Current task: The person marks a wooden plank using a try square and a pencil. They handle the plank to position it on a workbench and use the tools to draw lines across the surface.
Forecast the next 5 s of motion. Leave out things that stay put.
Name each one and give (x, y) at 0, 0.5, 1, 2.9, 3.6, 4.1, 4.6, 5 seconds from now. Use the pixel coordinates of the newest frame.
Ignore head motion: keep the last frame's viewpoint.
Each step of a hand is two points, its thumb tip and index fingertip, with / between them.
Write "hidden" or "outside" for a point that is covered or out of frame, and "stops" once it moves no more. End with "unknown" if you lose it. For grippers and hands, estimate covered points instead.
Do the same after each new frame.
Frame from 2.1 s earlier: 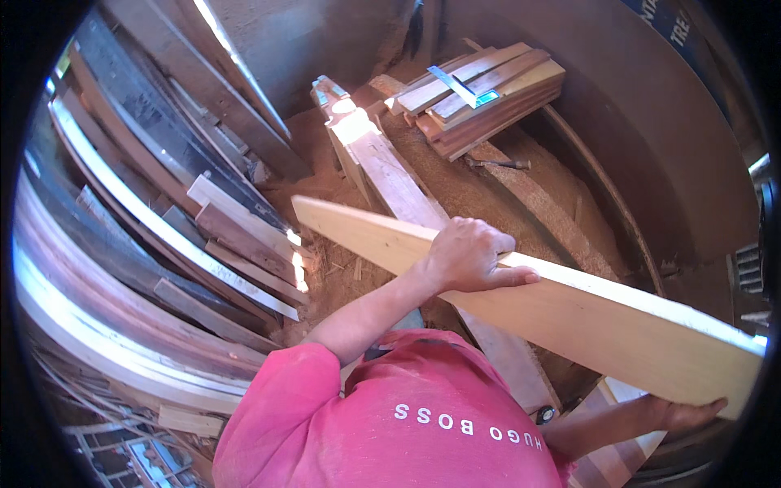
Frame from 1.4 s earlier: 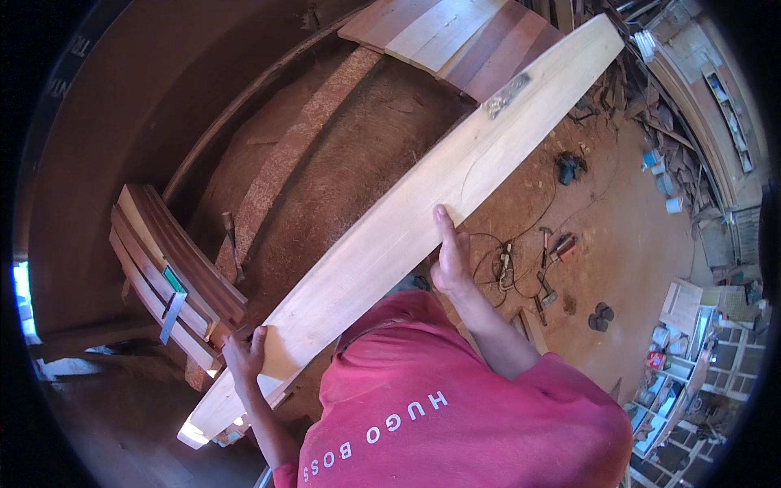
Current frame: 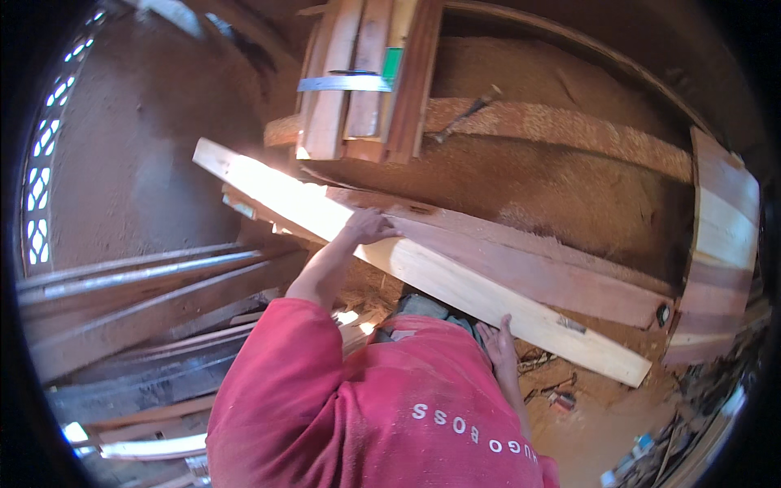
long pale wooden plank: (397, 257) (403, 261) (384, 246) (433, 258) stops
try square with green handle and steel blade: (360, 83) (360, 83) (360, 83) (373, 94) (595, 326) (544, 331) (556, 304) (522, 337)
dark pen-like pencil: (354, 73) (354, 73) (354, 73) (367, 108) (592, 346) (623, 374) (560, 368) (528, 349)
left hand: (402, 237)/(385, 231) (368, 230)/(350, 217) (328, 65)/(330, 53) (371, 106)/(374, 104) (567, 341)/(563, 331) (519, 322)/(530, 308) (516, 331)/(538, 303) (507, 325)/(505, 318)
right hand: (510, 316)/(495, 313) (477, 300)/(459, 298) (440, 286)/(434, 283) (518, 314)/(518, 314) (585, 350)/(596, 342) (620, 363)/(621, 352) (538, 347)/(540, 340) (534, 361)/(554, 357)

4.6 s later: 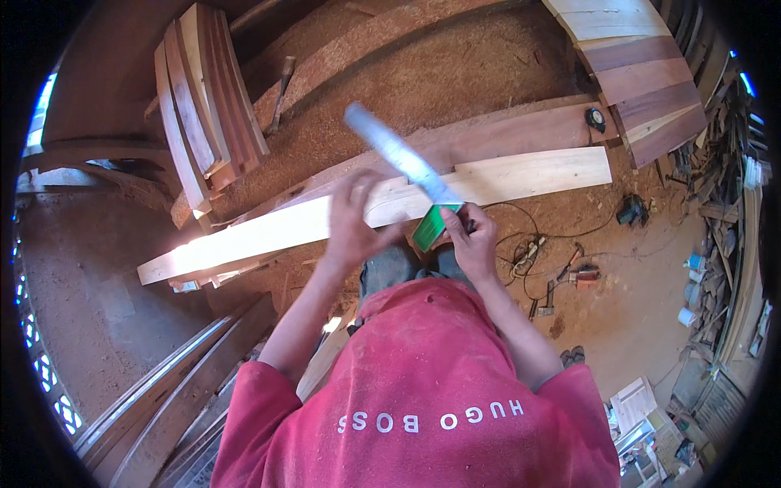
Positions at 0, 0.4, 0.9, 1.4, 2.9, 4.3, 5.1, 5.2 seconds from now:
try square with green handle and steel blade: (415, 168) (410, 222) (403, 206) stops
dark pen-like pencil: (470, 224) (446, 235) (426, 244) (453, 219) (437, 207) (426, 196) (453, 227) (480, 228)
left hand: (401, 221)/(389, 179) (392, 224)/(392, 220) (396, 187)/(385, 166) stops
right hand: (434, 221)/(439, 216) (441, 238)/(464, 220) (420, 237)/(421, 233) (476, 216)/(450, 209) (422, 194)/(422, 187) (415, 189)/(415, 182) (439, 214)/(441, 208) (466, 213)/(469, 208)

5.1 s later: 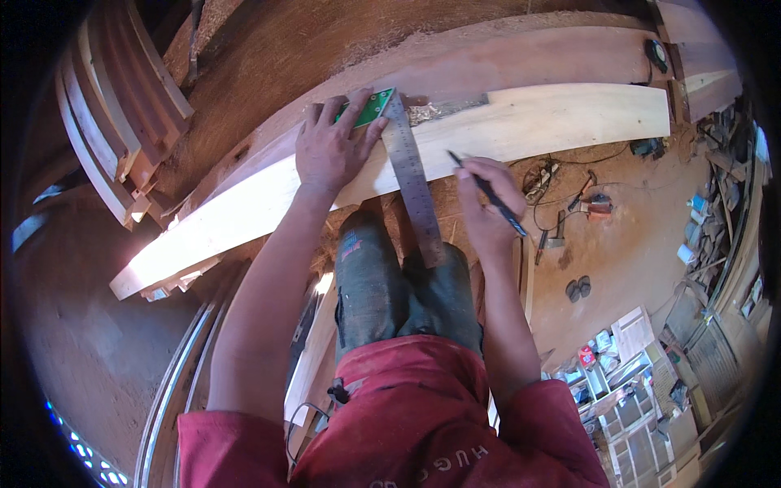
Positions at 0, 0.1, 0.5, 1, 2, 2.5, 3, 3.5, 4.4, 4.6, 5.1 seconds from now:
try square with green handle and steel blade: (406, 159) (403, 160) (430, 133) (465, 127) (497, 123) (499, 126) (500, 123) (496, 121) (501, 122) (499, 127) (500, 134)
dark pen-like pencil: (486, 192) (526, 191) (562, 179) (542, 189) (525, 201) (509, 197) (502, 150) (495, 146) (490, 144) (493, 160) (554, 256)
left hand: (381, 124)/(367, 91) (377, 124)/(363, 91) (395, 103)/(363, 74) (418, 124)/(398, 122) (533, 99)/(536, 54) (534, 103)/(540, 64) (537, 106)/(540, 63) (530, 103)/(535, 55) (536, 103)/(544, 63) stops
right hand: (464, 173)/(468, 162) (506, 170)/(510, 162) (558, 162)/(554, 149) (524, 190)/(537, 171) (518, 183)/(530, 171) (505, 179)/(514, 163) (490, 137)/(501, 127) (485, 132)/(497, 120) (479, 133)/(494, 117) (482, 147)/(496, 130) (535, 219)/(542, 205)

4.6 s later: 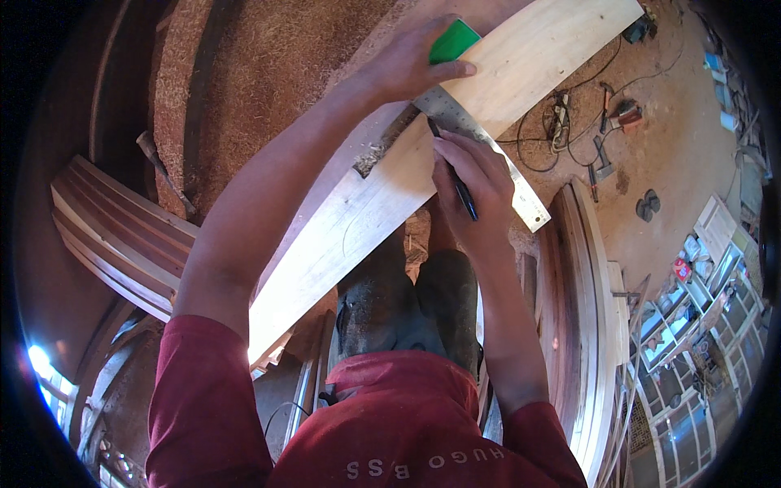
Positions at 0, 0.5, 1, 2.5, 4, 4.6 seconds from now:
try square with green handle and steel blade: (455, 120) (460, 126) (401, 242) (383, 209) (363, 200) (389, 175)
dark pen-like pencil: (453, 170) (563, 240) (517, 238) (530, 194) (436, 235) (446, 217)
left hand: (475, 74)/(460, 25) (475, 71)/(460, 24) (324, 202)/(285, 180) (357, 186)/(322, 156) (278, 197)/(313, 167) (329, 177)/(318, 155)
right hand: (436, 161)/(438, 138) (527, 207)/(528, 189) (541, 187)/(507, 181) (531, 163)/(495, 156) (427, 240)/(417, 236) (431, 224)/(423, 215)

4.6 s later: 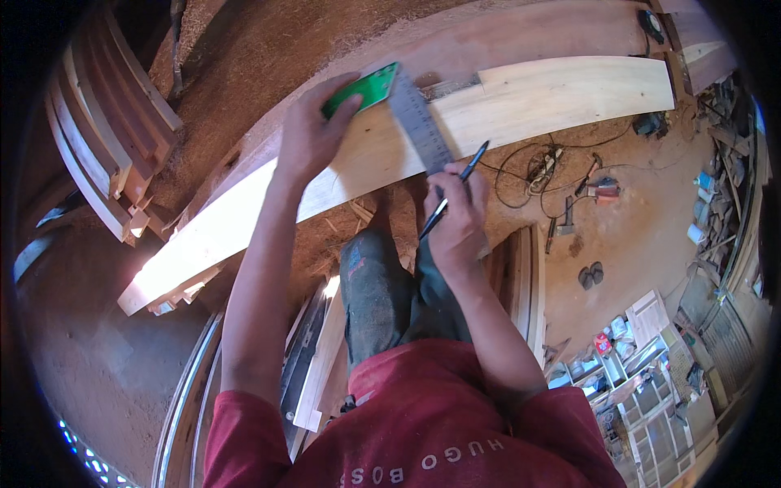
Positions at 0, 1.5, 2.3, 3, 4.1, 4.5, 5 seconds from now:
try square with green handle and steel blade: (419, 127) (395, 151) stops
dark pen-like pencil: (454, 190) (464, 155) (459, 156) (447, 155) (450, 160) stops
left hand: (357, 102)/(354, 79) (377, 136)/(347, 89) stops
right hand: (434, 192)/(433, 179) (433, 135)/(435, 122) (426, 138)/(430, 127) (410, 132)/(422, 126) (414, 138)/(424, 133) stops

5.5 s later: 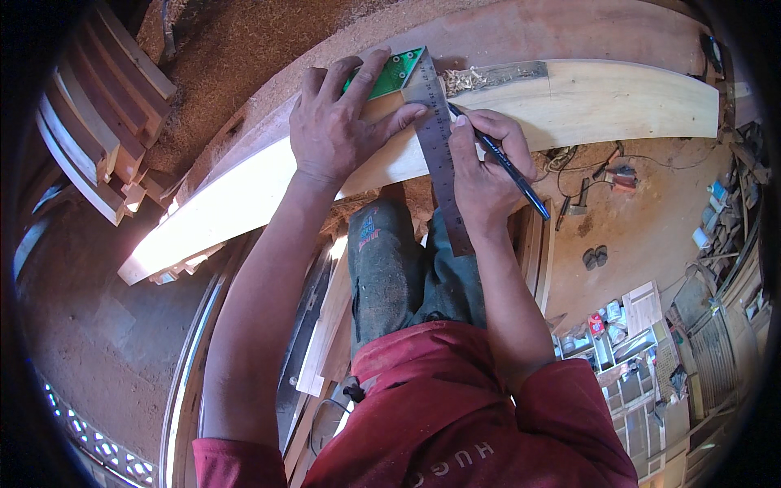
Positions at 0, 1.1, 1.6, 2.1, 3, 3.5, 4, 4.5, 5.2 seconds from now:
try square with green handle and steel blade: (433, 133) (433, 133) (432, 132) (435, 138) (550, 103) (552, 107) (548, 107) (555, 111) (556, 109)
dark pen-like pencil: (498, 157) (496, 160) (494, 161) (535, 234) (562, 219) (570, 220) (571, 217) (608, 212) (600, 189)
left hand: (414, 116)/(386, 53) (415, 113)/(386, 52) (414, 112)/(385, 52) (411, 111)/(381, 54) (534, 46)/(518, 9) (531, 54)/(523, 20) (524, 51)/(514, 24) (515, 42)/(518, 22) (529, 53)/(522, 22)
right hand: (459, 123)/(473, 120) (460, 125)/(472, 121) (458, 123)/(471, 120) (535, 206)/(538, 193) (553, 190)/(551, 184) (558, 193)/(559, 186) (553, 196)/(557, 187) (593, 184)/(599, 172) (584, 156)/(593, 146)

